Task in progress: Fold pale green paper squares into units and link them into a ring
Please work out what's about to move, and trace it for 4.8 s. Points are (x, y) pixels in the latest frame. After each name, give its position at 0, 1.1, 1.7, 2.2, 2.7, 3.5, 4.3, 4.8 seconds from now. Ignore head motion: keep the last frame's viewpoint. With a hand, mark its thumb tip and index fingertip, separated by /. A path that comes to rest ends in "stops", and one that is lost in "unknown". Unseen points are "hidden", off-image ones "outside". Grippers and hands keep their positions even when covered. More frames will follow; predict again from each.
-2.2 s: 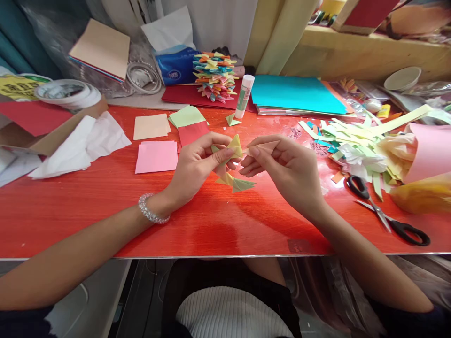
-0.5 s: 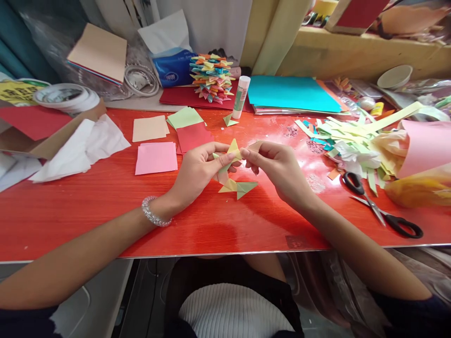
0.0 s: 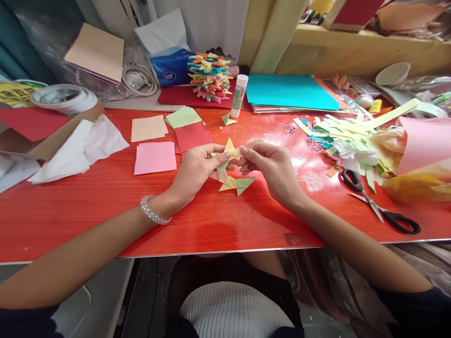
partial ring of linked pastel origami units: (226, 173) (226, 178) (222, 182) (222, 185) (221, 182) (218, 180) (222, 179) (228, 180)
peach folded paper unit: (242, 150) (243, 152) (236, 161) (235, 163) (237, 157) (229, 152) (229, 153) (236, 156)
pale green folded paper unit: hidden hidden (267, 142) (267, 142) (267, 142) (262, 140) (253, 144) hidden
left hand: (238, 150)/(236, 155) (239, 149)/(238, 161) (240, 159)/(232, 166) (239, 163)/(235, 171) (238, 158)/(233, 164) (235, 154)/(229, 148) (226, 142)/(231, 152) (235, 158)/(237, 148)
right hand: (241, 146)/(240, 161) (236, 149)/(244, 162) (234, 154)/(241, 165) (233, 157)/(242, 165) (264, 135)/(262, 133) (256, 135)/(258, 140) (252, 136)/(252, 146) (235, 157)/(236, 165)

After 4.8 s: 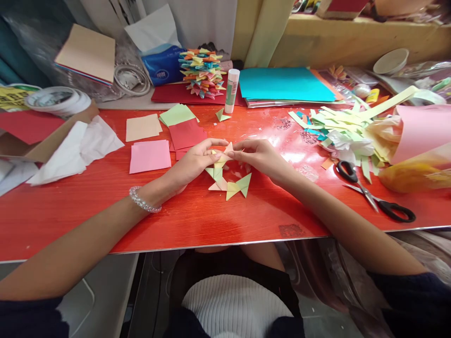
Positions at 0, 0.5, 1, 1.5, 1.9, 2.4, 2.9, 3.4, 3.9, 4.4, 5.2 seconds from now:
partial ring of linked pastel origami units: (221, 176) (221, 174) (221, 176) (218, 170) (218, 173) (223, 171) (224, 165) stops
peach folded paper unit: (228, 151) (232, 148) (244, 142) hidden hidden hidden hidden (236, 140) stops
left hand: (227, 153)/(229, 144) (229, 153)/(227, 158) (231, 155)/(227, 158) (225, 145)/(226, 147) (227, 147)/(222, 141) (228, 149)/(227, 146) (231, 148)/(228, 146) (228, 148)/(225, 148) stops
right hand: (226, 152)/(229, 160) (229, 148)/(240, 156) (248, 135)/(252, 142) (238, 147)/(231, 130) (246, 124)/(244, 150) (230, 143)/(234, 152) (238, 140)/(236, 139) (238, 145)/(238, 150) (236, 147)/(238, 151) stops

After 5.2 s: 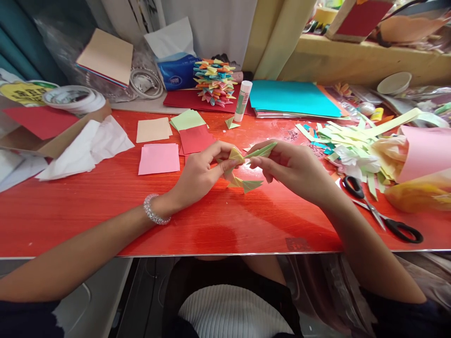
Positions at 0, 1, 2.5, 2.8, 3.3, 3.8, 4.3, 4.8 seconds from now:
partial ring of linked pastel origami units: (234, 174) (236, 176) (240, 175) (241, 175) (242, 174) (242, 169) stops
left hand: (241, 163)/(240, 159) (244, 166)/(242, 162) (246, 169)/(243, 154) (246, 168)/(240, 155) (245, 171)/(243, 156) (242, 167)/(240, 155) (243, 170)/(244, 157) (239, 169)/(247, 158)
right hand: (250, 159)/(250, 163) (254, 150)/(254, 167) (258, 150)/(259, 166) (254, 153)/(260, 166) (258, 149)/(256, 160) (258, 152)/(257, 164) (258, 151)/(254, 160) (259, 147)/(261, 165)

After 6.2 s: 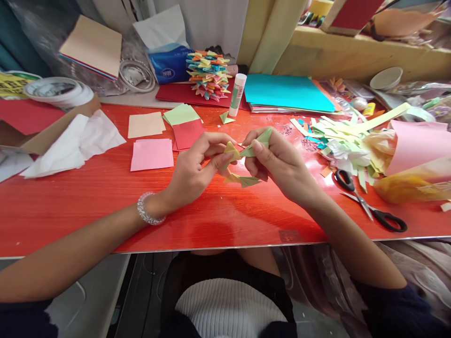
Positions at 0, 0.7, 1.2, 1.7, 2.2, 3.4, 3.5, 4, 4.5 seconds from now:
partial ring of linked pastel origami units: (232, 169) (232, 171) (231, 171) (230, 171) (230, 171) (225, 178) (224, 178) (220, 177) (226, 172)
pale green folded paper unit: (258, 143) (259, 145) (259, 150) (259, 147) (258, 146) (242, 154) (242, 155) (232, 152) (237, 149)
left hand: (234, 157)/(232, 146) (237, 160)/(235, 149) (236, 160)/(235, 149) (234, 158)/(233, 147) (235, 155)/(232, 146) (236, 154)/(232, 162) (236, 154)/(231, 165) (234, 153)/(226, 162) (235, 152)/(233, 152)
right hand: (252, 141)/(248, 149) (252, 144)/(249, 151) (251, 148)/(245, 147) (251, 146)/(242, 145) (249, 144)/(238, 144) (235, 152)/(242, 158) (234, 151)/(243, 157) (254, 135)/(258, 137) (238, 148)/(243, 156)

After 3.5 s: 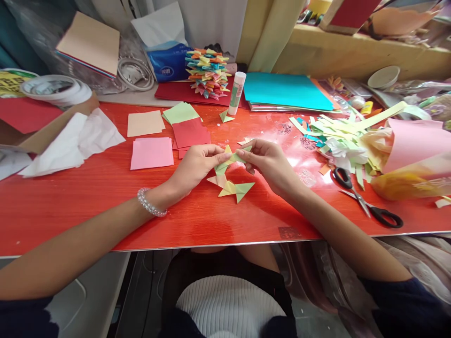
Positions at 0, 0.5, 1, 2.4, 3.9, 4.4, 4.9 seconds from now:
partial ring of linked pastel origami units: (224, 177) (220, 175) (226, 171) (221, 171) (233, 162) stops
peach folded paper unit: (244, 142) (244, 142) hidden (254, 147) (260, 142) stops
pale green folded paper unit: (242, 153) (232, 150) (237, 147) (234, 148) (232, 144) stops
left hand: (236, 153)/(231, 163) (234, 151)/(226, 160) (234, 150)/(233, 151) (233, 149)/(228, 151) (233, 147)/(228, 142) stops
right hand: (234, 149)/(243, 155) (253, 133)/(257, 135) (238, 146)/(242, 155) (249, 146)/(252, 145) (246, 147)/(249, 141) (249, 147)/(248, 144) (249, 146)/(247, 145)

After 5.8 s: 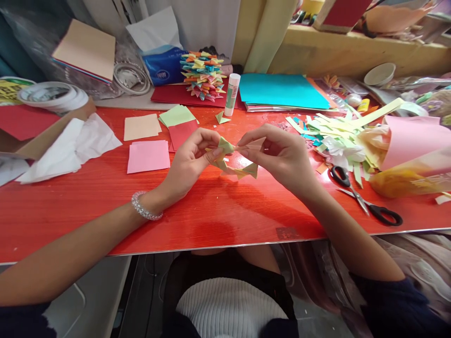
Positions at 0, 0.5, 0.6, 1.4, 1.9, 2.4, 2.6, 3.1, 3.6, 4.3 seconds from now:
partial ring of linked pastel origami units: (228, 162) (229, 163) (229, 163) (228, 165) (229, 169) (231, 181) (232, 183) (227, 181) (223, 176) (225, 170)
peach folded paper unit: (252, 145) (252, 141) (252, 142) (249, 142) (247, 146) (243, 151) (242, 152) (229, 155) (224, 148) (219, 141)
pale green folded paper unit: (225, 146) (226, 147) (226, 148) (227, 149) (227, 149) (228, 154) (228, 156) (217, 157) (213, 155) (208, 152)
pale green folded paper unit: (222, 118) (222, 118) (222, 118) (222, 118) (222, 118) (222, 118) (222, 118) (222, 118) (219, 122) (248, 142)
left hand: (226, 148)/(220, 143) (229, 156)/(222, 148) (229, 156)/(223, 148) (229, 155)/(222, 148) (229, 157)/(223, 146) (234, 156)/(232, 167) (235, 160)/(231, 171) (234, 157)/(227, 164) (227, 146)/(226, 154) (224, 144)/(221, 146)
right hand: (242, 150)/(241, 148) (242, 148)/(239, 145) (243, 147)/(240, 145) (239, 147)/(236, 155) (239, 148)/(234, 150) (234, 152)/(238, 153) (230, 153)/(237, 156) (237, 127)/(236, 139) (223, 123)/(219, 122) (246, 129)/(242, 128)

